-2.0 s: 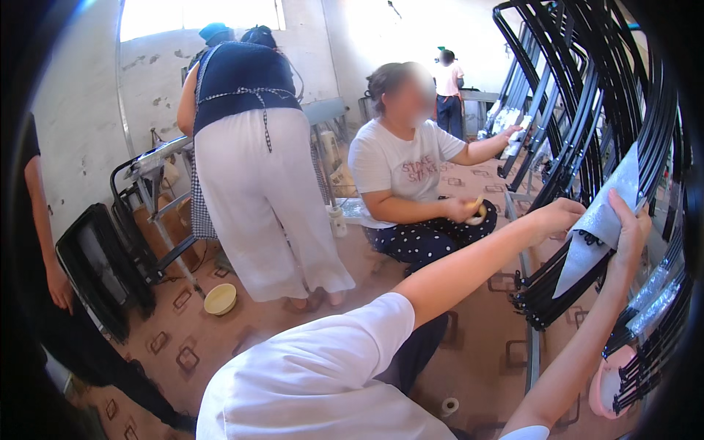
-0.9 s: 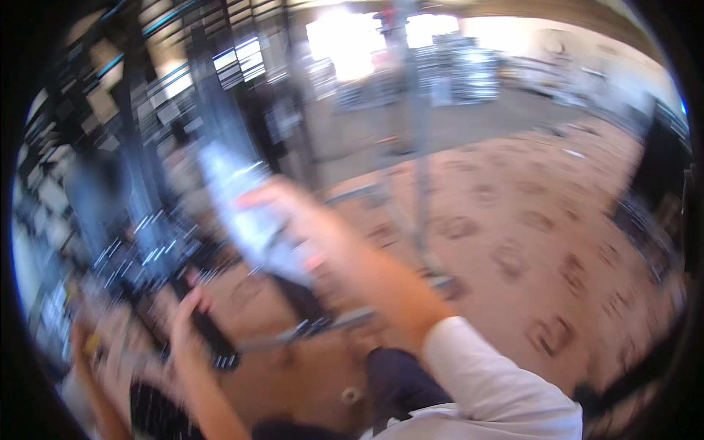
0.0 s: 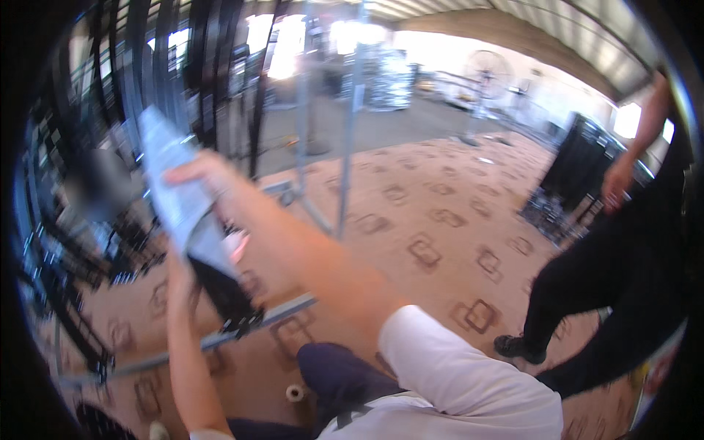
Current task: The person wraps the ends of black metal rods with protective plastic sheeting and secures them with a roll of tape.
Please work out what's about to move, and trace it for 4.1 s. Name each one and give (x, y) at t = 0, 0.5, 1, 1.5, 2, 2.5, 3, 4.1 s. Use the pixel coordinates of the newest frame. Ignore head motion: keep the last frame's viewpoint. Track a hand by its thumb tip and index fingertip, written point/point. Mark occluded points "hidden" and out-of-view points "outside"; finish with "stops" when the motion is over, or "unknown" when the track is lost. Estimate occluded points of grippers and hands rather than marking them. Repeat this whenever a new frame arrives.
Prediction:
white foam wrapping sheet: (181, 198) (206, 181) (147, 171) (118, 187) (108, 199) (105, 249) (109, 296) hidden
thick bundle of black metal rods: (223, 291) (247, 272) (197, 308) (165, 338) (171, 348) (151, 350) (132, 351) hidden
roll of clear plastic film: (295, 394) (295, 394) (295, 394) (295, 394) (295, 394) (295, 394) (295, 394) (255, 363)
left hand: (173, 232)/(191, 224) (155, 241)/(108, 221) (184, 189)/(124, 161) (151, 227)/(93, 162) (130, 242)/(117, 184) unknown
right hand: (169, 176)/(158, 174) (198, 151)/(177, 150) (169, 163)/(149, 178) (130, 190)/(128, 200) (127, 194)/(135, 196) unknown

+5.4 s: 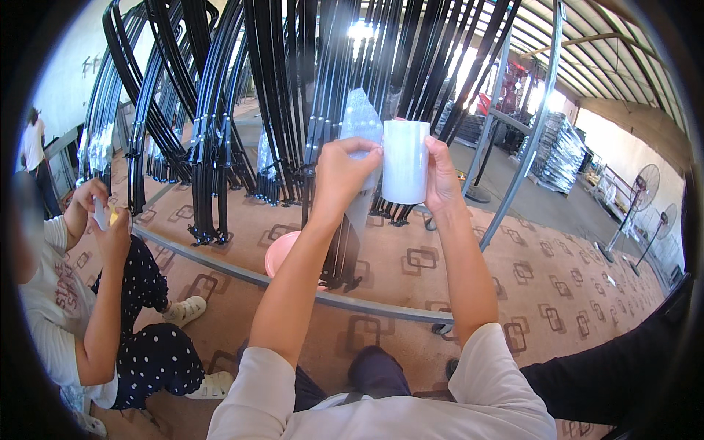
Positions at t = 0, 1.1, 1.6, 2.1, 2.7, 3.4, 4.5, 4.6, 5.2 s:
white foam wrapping sheet: (361, 132) (377, 136) (381, 135) (369, 126) (361, 127) (352, 148) (380, 202) (374, 120) (377, 160)
thick bundle of black metal rods: (343, 247) (359, 256) (363, 260) (361, 265) (342, 273) (339, 259) (369, 258) (364, 259) (367, 251)
roll of clear plastic film: (405, 162) (418, 118) (397, 107) (368, 94) (354, 95) (341, 96) (463, 131) (462, 131) (448, 141)
left hand: (376, 154)/(374, 153) (384, 148)/(381, 145) (384, 146)/(385, 145) (385, 146)/(381, 143) (358, 137)/(352, 137) (343, 119)/(349, 119) (456, 129)/(416, 128) (453, 144)/(412, 130) (395, 139)/(391, 136)
right hand: (430, 137)/(400, 127) (402, 98)/(411, 97) (415, 99)/(394, 89) (369, 110)/(366, 96) (368, 122)/(362, 84) (365, 123)/(368, 83) (440, 149)/(410, 129) (458, 146)/(421, 128) (457, 130)/(427, 129)

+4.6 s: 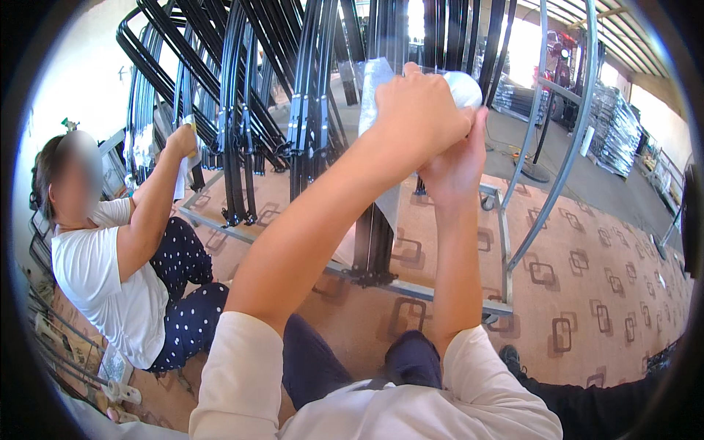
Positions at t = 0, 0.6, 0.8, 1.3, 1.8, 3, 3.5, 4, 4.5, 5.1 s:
white foam wrapping sheet: (376, 93) (390, 136) (382, 132) (376, 137) (370, 131) (380, 124) (398, 131) (390, 137) (376, 130) (387, 134)
thick bundle of black metal rods: (374, 242) (383, 233) (372, 239) (363, 242) (356, 238) (363, 243) (386, 243) (383, 245) (361, 244) (371, 253)
roll of clear plastic film: (462, 92) (455, 107) (449, 110) (345, 86) (319, 105) (408, 185) (447, 192) (388, 178) (334, 168) (299, 203)
left hand: (470, 111)/(425, 99) (406, 111)/(405, 108) (397, 107)/(400, 104) (353, 102)/(361, 112) (344, 103)/(341, 113) (384, 144)/(377, 143) (408, 163)/(395, 149) (380, 151)/(381, 150) (335, 170)/(352, 177) (277, 179)/(315, 175)
right hand: (476, 114)/(433, 97) (477, 96)/(448, 98) (448, 100)/(436, 101) (374, 90)/(367, 95) (369, 101)/(354, 108) (449, 168)/(425, 148) (464, 168)/(450, 161) (393, 152)/(380, 151) (381, 156)/(362, 153) (382, 181)/(381, 168)

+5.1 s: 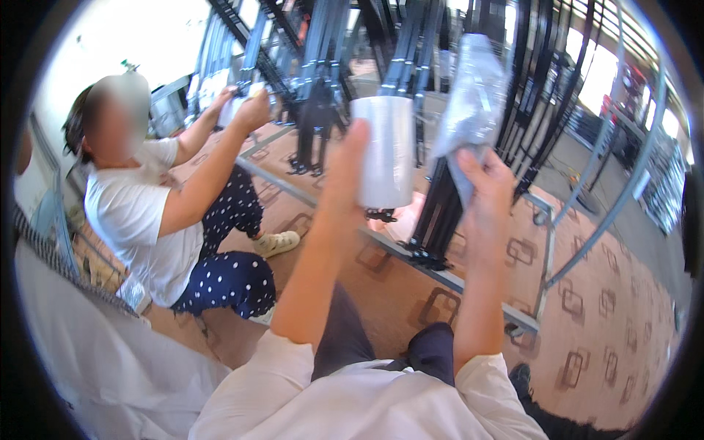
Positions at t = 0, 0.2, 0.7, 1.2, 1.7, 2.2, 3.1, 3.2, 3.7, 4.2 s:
white foam wrapping sheet: (473, 110) (463, 94) (477, 118) (491, 131) (480, 127) (478, 127) (480, 99) (480, 102) (445, 113) (479, 121)
thick bundle of black metal rods: (438, 220) (422, 248) (447, 233) (464, 232) (454, 227) (448, 233) (438, 252) (439, 258) (415, 208) (450, 214)
roll of clear plastic film: (384, 152) (465, 176) (498, 197) (515, 191) (439, 167) (430, 170) (483, 176) (495, 185) (561, 318) (407, 284)
left hand: (371, 122)/(401, 132) (471, 173)/(444, 146) (473, 169)/(463, 154) (479, 174)/(485, 182) (455, 174)/(436, 158) (446, 171)/(445, 170) (476, 222)/(453, 176) (482, 230)/(464, 181) (534, 359)/(559, 300) (415, 317)/(413, 264)
right hand: (463, 152)/(461, 141) (463, 157)/(457, 147) (517, 194)/(503, 177) (509, 184)/(509, 171) (469, 174)/(455, 163) (462, 183)/(461, 168) (460, 167)/(449, 152) (457, 166)/(448, 154) (449, 149)/(410, 135) (450, 183)/(447, 162)

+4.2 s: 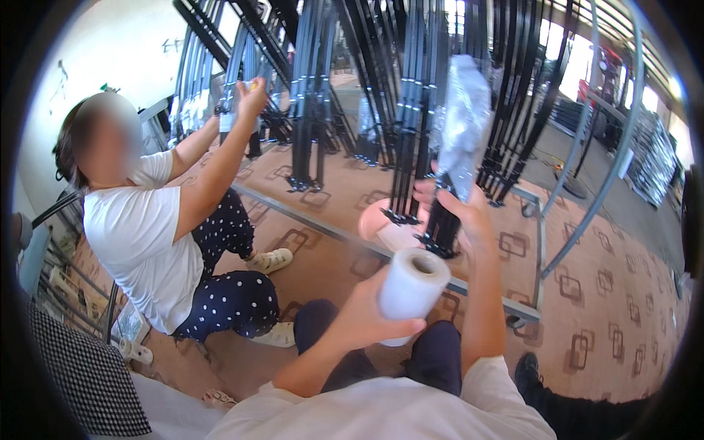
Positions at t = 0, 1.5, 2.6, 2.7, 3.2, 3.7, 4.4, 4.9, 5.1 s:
white foam wrapping sheet: (464, 126) (471, 77) stops
thick bundle of black metal rods: (444, 220) (475, 191) stops
thin bundle of black metal rods: (407, 148) (407, 148) (407, 148) (407, 148) (407, 148) (407, 148) (395, 143) (419, 104) (414, 86)
roll of clear plastic film: (411, 293) hidden hidden hidden hidden hidden (470, 182) (470, 147) (498, 106)

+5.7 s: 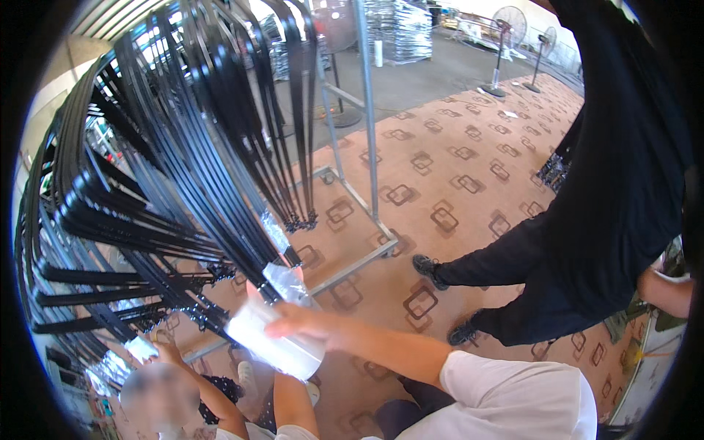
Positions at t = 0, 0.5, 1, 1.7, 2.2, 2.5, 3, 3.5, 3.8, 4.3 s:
thin bundle of black metal rods: (253, 275) (253, 360) stops
roll of clear plastic film: (275, 339) (388, 407) (350, 388) (360, 350) (370, 325) (360, 314) (370, 324) (383, 324) (389, 318) (214, 382)
left hand: (303, 307)/(299, 296) (373, 381)/(374, 371) (321, 409)/(315, 379) (289, 354)/(287, 354) (290, 328)/(296, 329) (280, 317)/(289, 314) (292, 320)/(293, 322) (305, 331)/(298, 324) (309, 323)/(299, 321) (186, 380)/(191, 377)
right hand: (314, 274)/(274, 276) (388, 388)/(373, 396) (346, 379)/(329, 360) (366, 340)/(339, 331) (384, 288)/(342, 305) (374, 276)/(332, 293) (382, 286)/(343, 305) (393, 289)/(351, 311) (398, 284)/(357, 303) (202, 357)/(208, 356)

